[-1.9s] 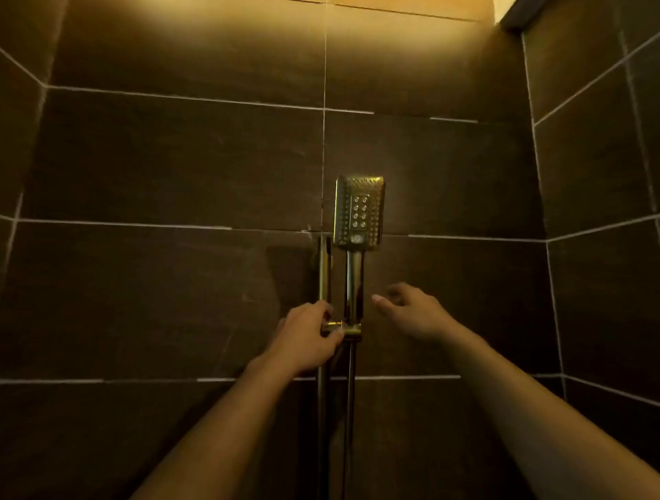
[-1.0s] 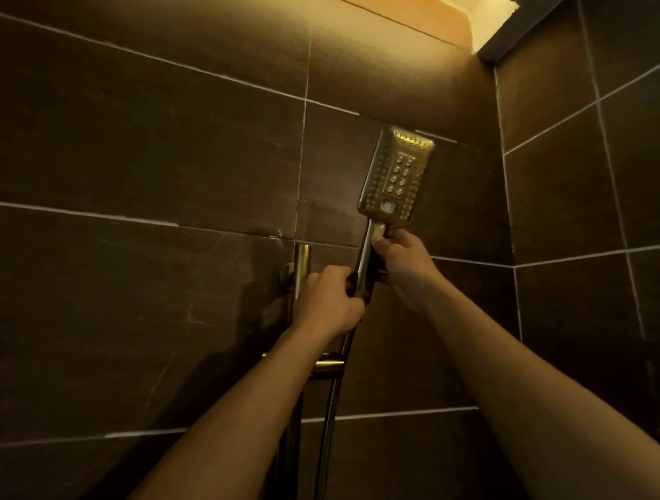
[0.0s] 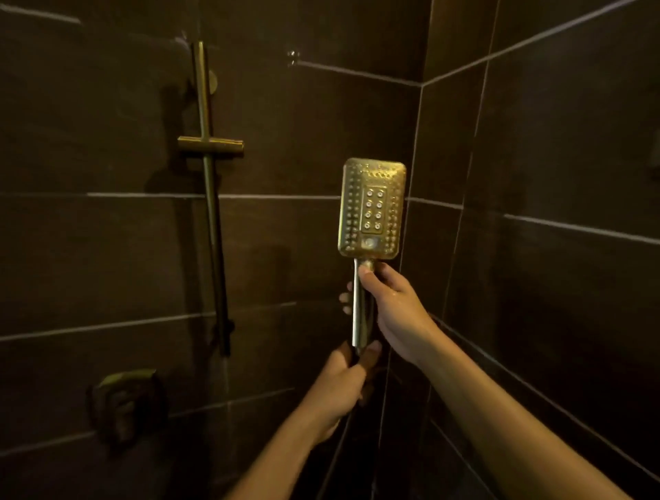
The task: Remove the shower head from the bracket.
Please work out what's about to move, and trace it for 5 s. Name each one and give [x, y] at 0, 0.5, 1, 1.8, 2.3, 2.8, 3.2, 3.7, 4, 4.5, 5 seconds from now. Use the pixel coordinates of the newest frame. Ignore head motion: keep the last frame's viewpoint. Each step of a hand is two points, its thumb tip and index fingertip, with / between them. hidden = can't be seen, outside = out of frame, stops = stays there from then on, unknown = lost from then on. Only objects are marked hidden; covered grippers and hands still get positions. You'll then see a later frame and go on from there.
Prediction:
rectangular metal shower head: [370, 239] [368, 379] [370, 408] [330, 369] [328, 366] [345, 362] [310, 355] [296, 351] [288, 347] [316, 347] [305, 340]
metal shower hose: [336, 454] outside hidden hidden outside outside outside outside outside outside outside
left hand: [382, 345]/[378, 348] outside outside [345, 488]/[337, 492] [339, 487]/[322, 483] [334, 472]/[319, 466] [336, 486]/[321, 474] [324, 466]/[306, 473] [320, 462]/[303, 469] [312, 456]/[295, 459] [322, 461]/[307, 460]
right hand: [360, 268]/[350, 268] [350, 409]/[348, 424] [317, 444]/[322, 444] [310, 411]/[315, 411] [324, 415]/[317, 400] [314, 403]/[308, 389] [319, 397]/[294, 390] [288, 395]/[281, 378] [291, 397]/[280, 382] [274, 396]/[284, 378] [308, 380]/[284, 374]

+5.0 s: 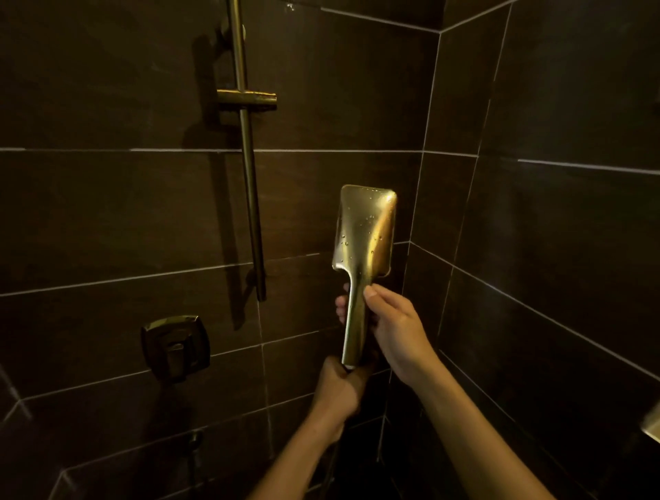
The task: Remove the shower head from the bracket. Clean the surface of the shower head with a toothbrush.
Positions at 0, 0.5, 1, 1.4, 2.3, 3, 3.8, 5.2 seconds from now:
rectangular metal shower head: [361, 261] [355, 261] [371, 268] [373, 268] [345, 264] [366, 264] [334, 268] [339, 208]
metal shower hose: [332, 466] [335, 468] [338, 470] [331, 475] [327, 473] [332, 485] [339, 477] [278, 340]
left hand: [374, 357]/[360, 358] [360, 361]/[361, 369] [375, 362]/[359, 365] [361, 363]/[358, 368] [367, 359]/[358, 364] [366, 367]/[373, 377] [367, 376]/[366, 377] [298, 252]/[291, 253]
right hand: [366, 291]/[345, 288] [347, 301]/[350, 290] [363, 299]/[347, 289] [345, 301]/[342, 293] [339, 299]/[331, 294] [329, 309]/[342, 299] [311, 301]/[321, 297] [337, 225]/[328, 219]

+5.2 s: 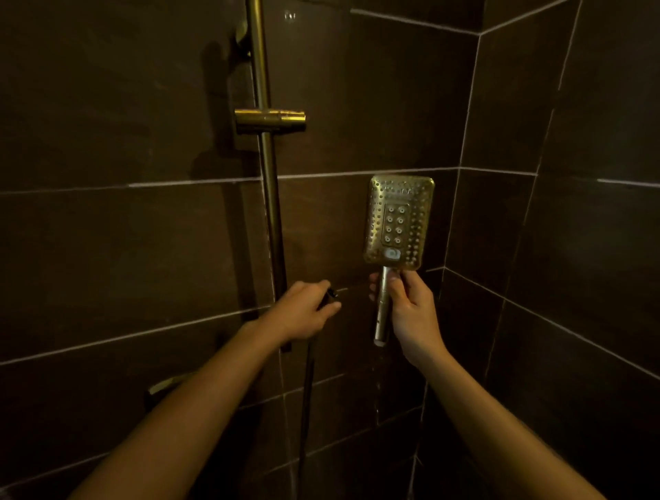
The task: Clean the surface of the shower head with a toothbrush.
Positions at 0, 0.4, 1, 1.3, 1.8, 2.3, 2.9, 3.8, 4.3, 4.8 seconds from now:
rectangular metal shower head: [393, 252] [400, 228] [400, 236] [400, 241] [404, 249] [394, 273] [519, 417] outside outside outside
metal shower hose: [307, 397] [339, 256] [307, 230] [316, 237] [335, 406] stops
left hand: [340, 305]/[329, 306] [347, 150]/[328, 140] [305, 97]/[297, 79] [305, 104]/[299, 89] [318, 171]/[304, 122] [385, 357]/[365, 339] outside outside outside outside
right hand: [392, 273]/[379, 266] [400, 247]/[388, 242] [397, 256]/[388, 250] [392, 266]/[380, 257] [403, 269]/[385, 265] [388, 305]/[379, 294] [527, 475]/[512, 449] outside outside outside

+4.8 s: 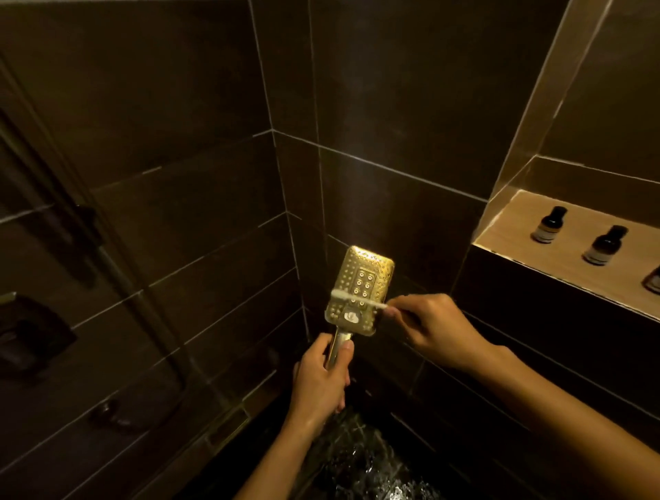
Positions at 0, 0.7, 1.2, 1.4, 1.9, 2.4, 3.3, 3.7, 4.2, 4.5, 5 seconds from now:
rectangular metal shower head: [353, 314] [341, 322] [339, 323] [336, 324] [339, 327] [341, 332] [340, 344] [339, 343] [340, 341] [340, 343] [337, 336]
white toothbrush: [379, 305] [362, 314] [382, 279] [361, 317] [353, 334] [371, 313] [385, 331] [391, 317] [404, 310] [400, 323] [406, 305]
left hand: [351, 340]/[353, 349] [339, 348]/[342, 356] [336, 349]/[338, 356] [333, 350]/[336, 355] [336, 354]/[340, 362] [339, 359]/[343, 365] [339, 370]/[341, 382] [340, 372]/[340, 388] [343, 370]/[342, 384] [343, 372]/[343, 387] [343, 366]/[343, 382]
right hand: [386, 308]/[381, 312] [373, 315]/[371, 320] [396, 284]/[391, 287] [376, 319]/[374, 325] [365, 335]/[368, 342] [385, 312]/[384, 319] [395, 327]/[398, 335] [403, 317]/[403, 324] [412, 311]/[411, 319] [409, 323]/[410, 332] [416, 313]/[412, 317]

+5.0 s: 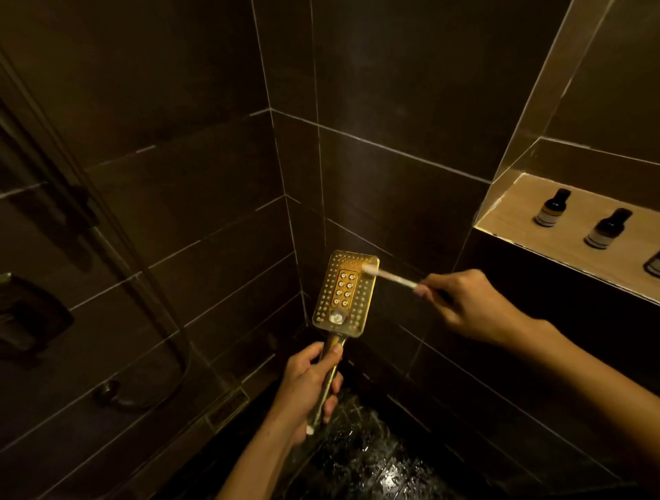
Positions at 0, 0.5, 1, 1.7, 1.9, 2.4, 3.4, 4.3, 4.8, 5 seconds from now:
rectangular metal shower head: [337, 316] [335, 319] [342, 316] [335, 317] [334, 319] [337, 324] [324, 316] stops
white toothbrush: [409, 283] [405, 307] [410, 292] [406, 275] [398, 278] [392, 275] [350, 313] [360, 277] [368, 290] [384, 263]
left hand: [343, 346]/[343, 361] [342, 349]/[344, 363] [347, 346]/[348, 361] [337, 344]/[338, 360] [335, 346]/[338, 360] [338, 351]/[339, 366] [322, 341]/[327, 354] [323, 343]/[324, 360] [325, 347]/[329, 362] [328, 346]/[331, 362]
right hand: [417, 294]/[413, 299] [411, 312]/[411, 321] [419, 299]/[416, 306] [414, 287]/[413, 297] [408, 289]/[408, 299] [400, 286]/[400, 294] [358, 317]/[364, 325] [370, 281]/[374, 291] [381, 291]/[383, 300] [394, 273]/[393, 281]

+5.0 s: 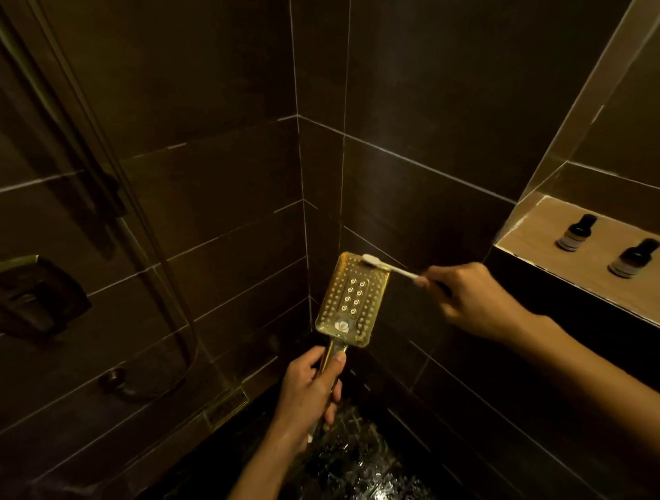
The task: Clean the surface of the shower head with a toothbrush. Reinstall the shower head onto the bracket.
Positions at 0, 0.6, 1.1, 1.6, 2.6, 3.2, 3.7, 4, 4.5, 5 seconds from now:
rectangular metal shower head: [342, 326] [362, 316] [391, 302] [425, 295] [389, 279] [249, 222] [135, 172] [90, 63] outside outside
metal shower hose: [148, 242] [148, 242] [148, 242] [148, 242] [148, 242] [148, 242] [148, 242] [148, 242] [103, 110] [90, 119]
white toothbrush: [409, 274] [425, 315] [488, 294] [565, 264] [579, 257] hidden hidden hidden hidden hidden
left hand: [345, 353]/[347, 369] [369, 347]/[368, 363] [398, 330]/[397, 342] [431, 321]/[436, 333] [399, 313]/[400, 313] [254, 295]/[246, 279] [147, 269]/[147, 246] [58, 107]/[82, 114] outside outside
right hand: [418, 286]/[415, 293] [431, 318]/[436, 329] [492, 302]/[479, 308] [568, 275]/[562, 262] [452, 296]/[446, 283] [243, 249]/[235, 249] [115, 209]/[109, 204] [95, 108]/[82, 98] [132, 1]/outside [157, 22]/[147, 10]

